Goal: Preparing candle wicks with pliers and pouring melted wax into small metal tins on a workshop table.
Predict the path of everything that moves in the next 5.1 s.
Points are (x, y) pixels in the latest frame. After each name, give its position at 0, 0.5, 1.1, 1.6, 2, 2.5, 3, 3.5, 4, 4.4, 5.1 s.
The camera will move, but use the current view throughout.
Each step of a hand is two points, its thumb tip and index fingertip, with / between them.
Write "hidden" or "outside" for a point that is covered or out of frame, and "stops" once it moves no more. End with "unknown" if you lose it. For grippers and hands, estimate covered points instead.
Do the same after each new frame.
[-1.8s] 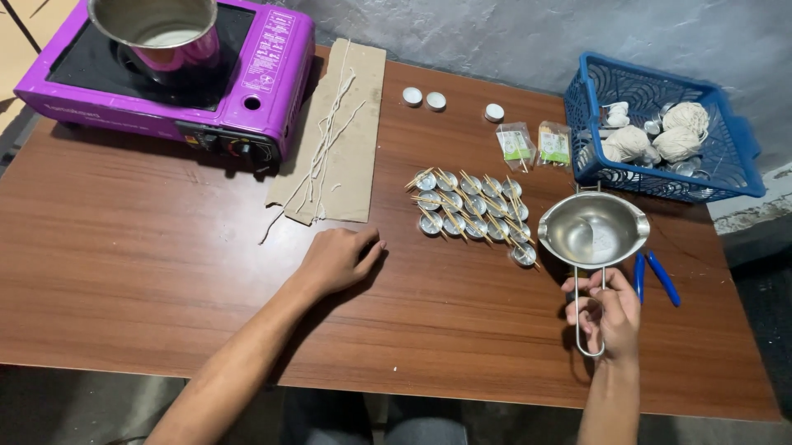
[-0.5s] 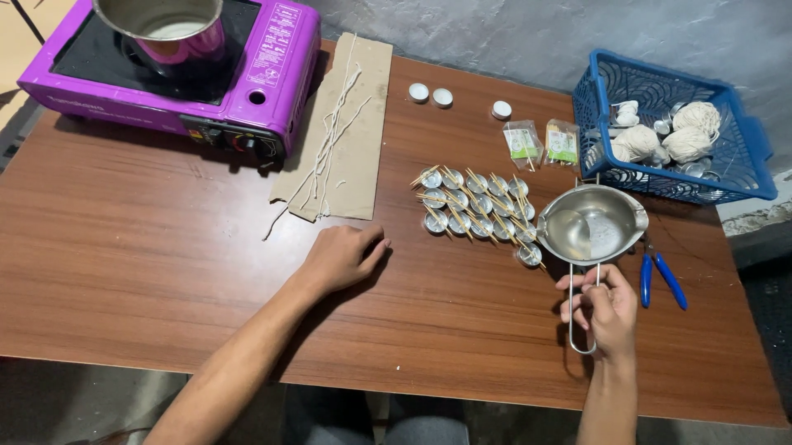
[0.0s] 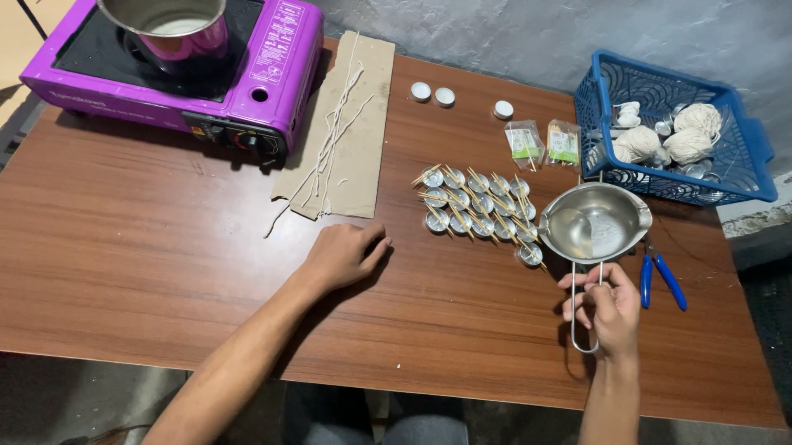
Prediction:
steel pouring pot with wire handle: (595, 226) (594, 224) (595, 225) (593, 225) (584, 224) (576, 219) (572, 220) (574, 218) (572, 219) (559, 217) (547, 214)
right hand: (587, 283)/(592, 280) (586, 283)/(590, 279) (588, 283)/(591, 279) (587, 283)/(591, 279) (586, 282)/(588, 278) (574, 280)/(576, 274) (569, 279)/(570, 273) (569, 279)/(570, 273) (568, 279)/(570, 272) (564, 277)/(566, 272) (547, 274)/(548, 268)

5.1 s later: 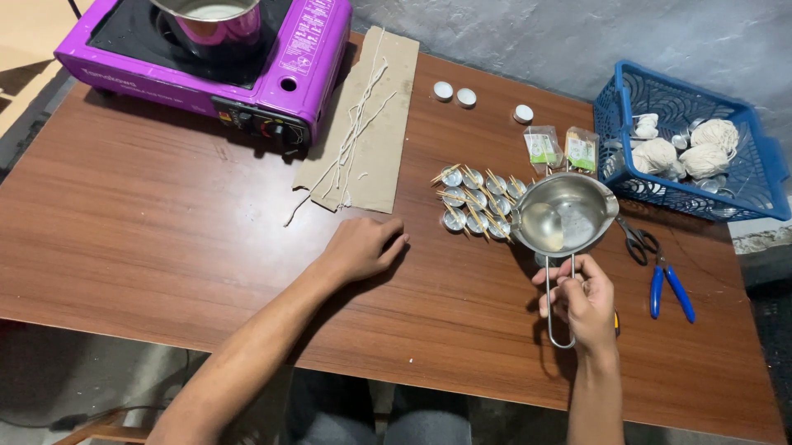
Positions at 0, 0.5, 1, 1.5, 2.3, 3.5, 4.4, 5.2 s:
steel pouring pot with wire handle: (564, 218) (564, 217) (565, 216) (564, 216) (567, 216) (539, 206) stops
right hand: (560, 277)/(562, 272) (559, 277)/(561, 271) (559, 275)/(561, 270) (559, 275)/(561, 271) (561, 275)/(564, 270) (539, 268)/(539, 263) stops

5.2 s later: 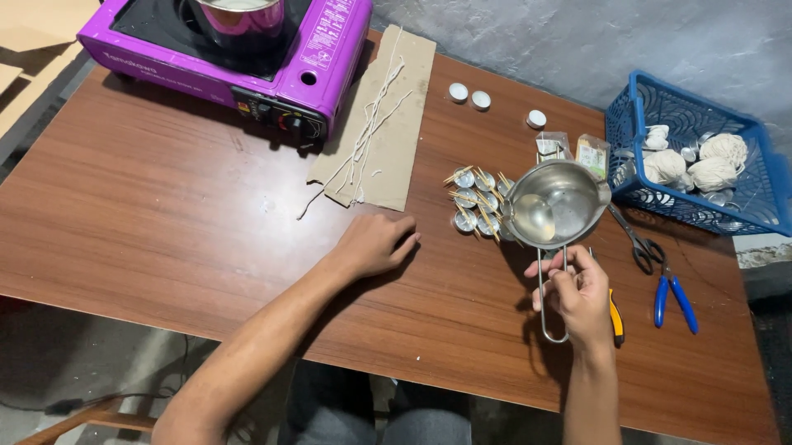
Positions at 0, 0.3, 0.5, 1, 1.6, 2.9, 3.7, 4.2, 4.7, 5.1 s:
steel pouring pot with wire handle: (556, 208) (557, 205) (556, 206) (556, 214) (536, 201) (524, 202) stops
right hand: (552, 270)/(552, 264) (553, 268)/(555, 262) (552, 269)/(554, 263) (561, 272)/(563, 266) (537, 263)/(539, 258) (525, 266)/(526, 260) stops

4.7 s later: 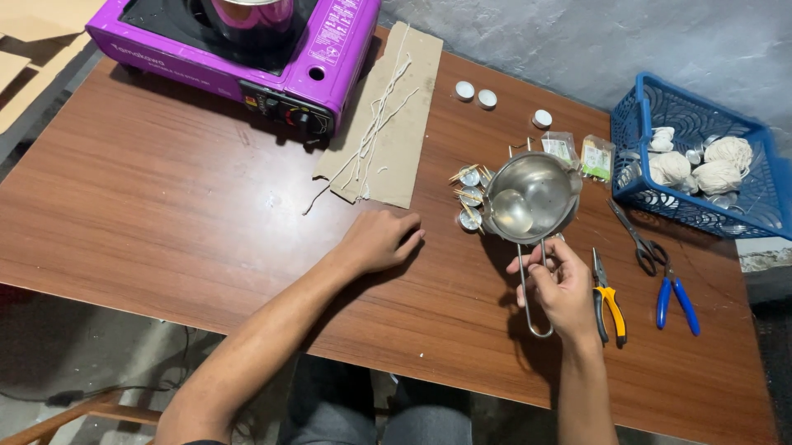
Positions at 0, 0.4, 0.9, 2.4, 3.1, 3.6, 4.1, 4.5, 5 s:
steel pouring pot with wire handle: (531, 200) (529, 204) (624, 214) (621, 261) (624, 258) (624, 259) (623, 259) (628, 259) (621, 239)
right hand: (532, 266)/(530, 259) (530, 265)/(530, 258) (637, 287)/(631, 284) (605, 317)/(608, 324) (606, 313)/(609, 320) (605, 314)/(608, 322) (605, 314)/(608, 322) (614, 312)/(616, 316) (604, 295)/(605, 292)

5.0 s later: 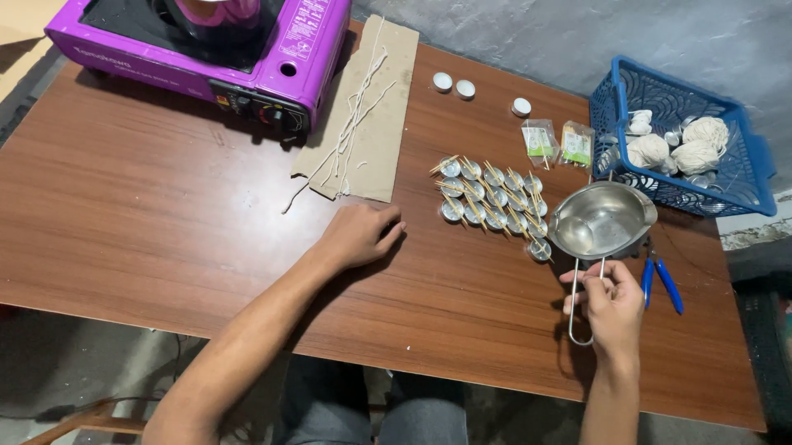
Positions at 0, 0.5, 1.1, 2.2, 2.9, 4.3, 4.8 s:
steel pouring pot with wire handle: (601, 222) (597, 220) (595, 218) (570, 213) (567, 211) (547, 205) (546, 203)
right hand: (587, 279)/(588, 276) (582, 275)/(583, 270) (581, 274)/(580, 269) (559, 268)/(559, 265) (556, 267)/(556, 264) (537, 265)/(537, 262) (538, 264)/(538, 261)

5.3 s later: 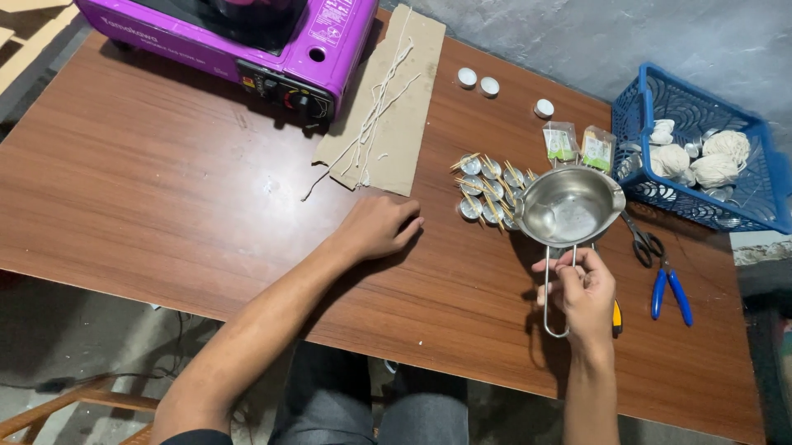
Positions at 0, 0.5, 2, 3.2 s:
steel pouring pot with wire handle: (570, 210) (547, 202) (535, 195) (570, 197)
right hand: (559, 266)/(559, 262) (538, 263)/(538, 260) (528, 260)/(527, 256) (567, 252)/(571, 253)

